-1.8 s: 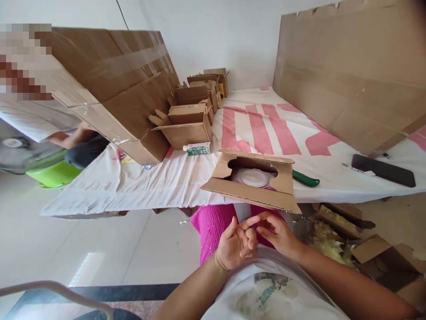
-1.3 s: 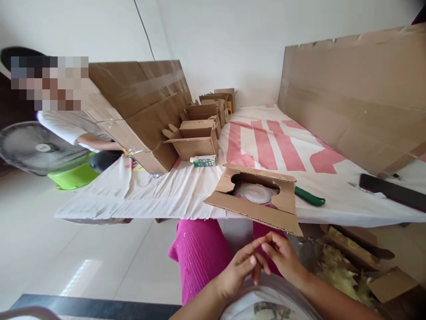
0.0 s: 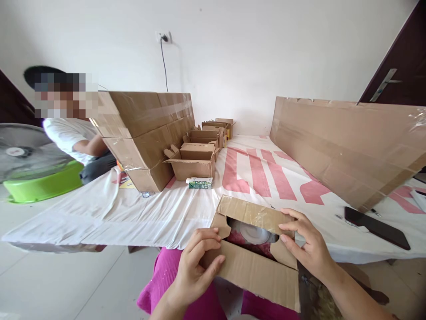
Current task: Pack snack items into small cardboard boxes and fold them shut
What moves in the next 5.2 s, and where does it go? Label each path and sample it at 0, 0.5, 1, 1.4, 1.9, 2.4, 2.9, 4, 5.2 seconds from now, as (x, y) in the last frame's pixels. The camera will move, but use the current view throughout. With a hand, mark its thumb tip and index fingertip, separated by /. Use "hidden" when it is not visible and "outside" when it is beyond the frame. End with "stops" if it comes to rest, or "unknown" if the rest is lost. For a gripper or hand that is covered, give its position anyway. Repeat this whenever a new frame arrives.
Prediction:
small open cardboard box: (254, 249) (255, 236) (255, 235) (255, 232) (256, 227) (255, 228) (255, 227) (257, 226) (257, 217)
pink wet wipes pack with white lid: (252, 236) (255, 229) (254, 228) (253, 226) (253, 222) (253, 222) (253, 221) hidden (252, 218)
left hand: (220, 255)/(221, 248) (226, 241)/(235, 227) (227, 240)/(234, 226) (228, 238)/(235, 225) (229, 232)/(235, 223) (228, 233)/(235, 224) (207, 230)/(229, 214) (234, 228)/(238, 204) (234, 248)/(236, 201)
right hand: (284, 234)/(281, 227) (283, 230)/(281, 222) (277, 219)/(274, 225) (268, 211)/(270, 218) (257, 202)/(260, 206) (260, 181)/(260, 184) (313, 207)/(309, 213) (296, 247)/(289, 252) (280, 214)/(279, 208)

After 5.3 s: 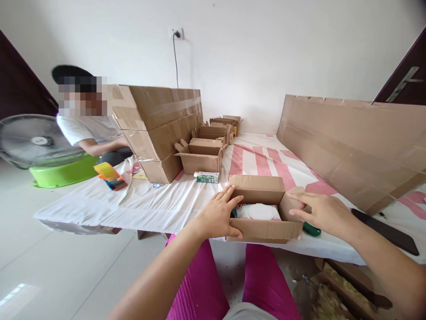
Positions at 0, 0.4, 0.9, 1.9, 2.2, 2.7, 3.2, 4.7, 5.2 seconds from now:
small open cardboard box: (262, 212) (262, 213) (261, 212) (196, 184) (188, 180) stops
pink wet wipes pack with white lid: (258, 212) (258, 212) (254, 212) (295, 173) (263, 214) (263, 208) (250, 174) (248, 180) (247, 198)
left hand: (239, 238)/(242, 197) (240, 238)/(239, 209) (241, 237)/(232, 221) (171, 199)/(172, 197) (187, 200)/(194, 189) (247, 200)/(248, 198) (243, 170)/(240, 168) (237, 179)/(234, 176) unknown
right hand: (290, 208)/(287, 196) (298, 205)/(291, 196) (269, 221)/(261, 207) (310, 185)/(317, 169) (272, 214)/(271, 204) (273, 219)/(275, 212) (258, 178)/(261, 171) (260, 174)/(257, 181) (254, 177)/(255, 186)

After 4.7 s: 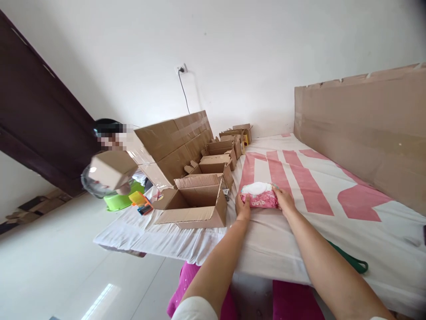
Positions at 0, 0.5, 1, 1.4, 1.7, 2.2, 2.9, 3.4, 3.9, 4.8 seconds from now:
small open cardboard box: (195, 203) (195, 203) (195, 203) (195, 203) (195, 203) (195, 203) (195, 203) (195, 203) (195, 203) (206, 190)
pink wet wipes pack with white lid: (259, 196) (256, 220) (207, 254) (191, 237) (193, 233) (193, 234) (193, 233) (194, 232) (195, 231) (204, 217)
right hand: (273, 186)/(272, 194) (263, 194)/(266, 203) (247, 222)/(244, 225) (241, 225)/(245, 224) (240, 225)/(245, 224) (240, 225)/(245, 225) (240, 226)/(245, 225) (240, 226)/(245, 225) (240, 227)/(244, 226) (243, 225)/(244, 225)

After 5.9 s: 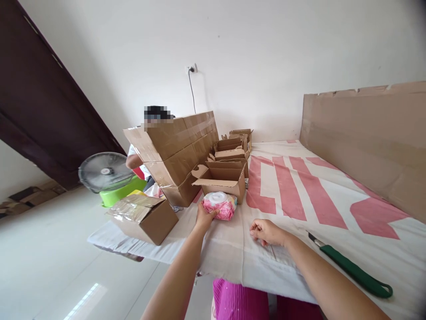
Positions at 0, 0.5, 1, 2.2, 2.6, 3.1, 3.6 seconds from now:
pink wet wipes pack with white lid: (220, 205) (223, 199) (224, 196) (219, 200) stops
closed taped cardboard box: (143, 219) (143, 219) (143, 219) (143, 219) (143, 219) (188, 234) (237, 240)
left hand: (218, 209)/(207, 200) (219, 202)/(209, 200) (220, 200)/(206, 197) (171, 221)/(165, 208) (147, 226)/(137, 218) (193, 253)/(186, 238) (252, 275)/(250, 250)
right hand: (249, 234)/(252, 233) (248, 233)/(252, 233) (254, 222)/(256, 224) (271, 238)/(258, 232) (268, 236)/(258, 233) (267, 238)/(259, 235) (278, 221)/(277, 219)

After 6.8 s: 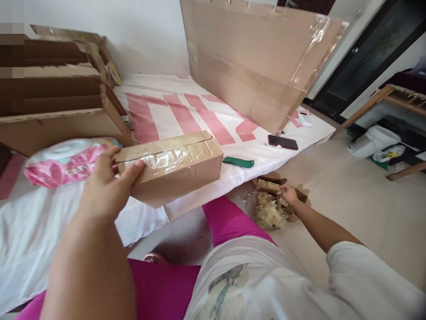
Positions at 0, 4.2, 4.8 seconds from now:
left hand: (142, 163)/(117, 146) (226, 193)/(232, 182) (224, 199)/(232, 185)
right hand: (277, 187)/(279, 186) (257, 183)/(257, 187) (272, 152)/(268, 149)

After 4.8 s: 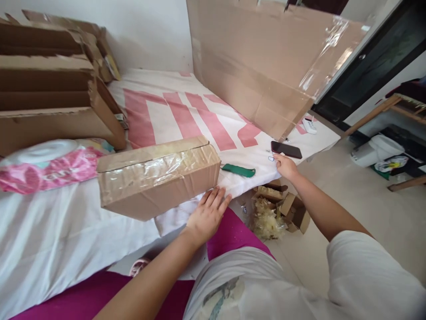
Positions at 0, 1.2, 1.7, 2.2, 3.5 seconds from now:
left hand: (222, 212)/(230, 196) (221, 206)/(230, 196) (221, 206)/(232, 194) (223, 210)/(234, 200) (226, 219)/(221, 224)

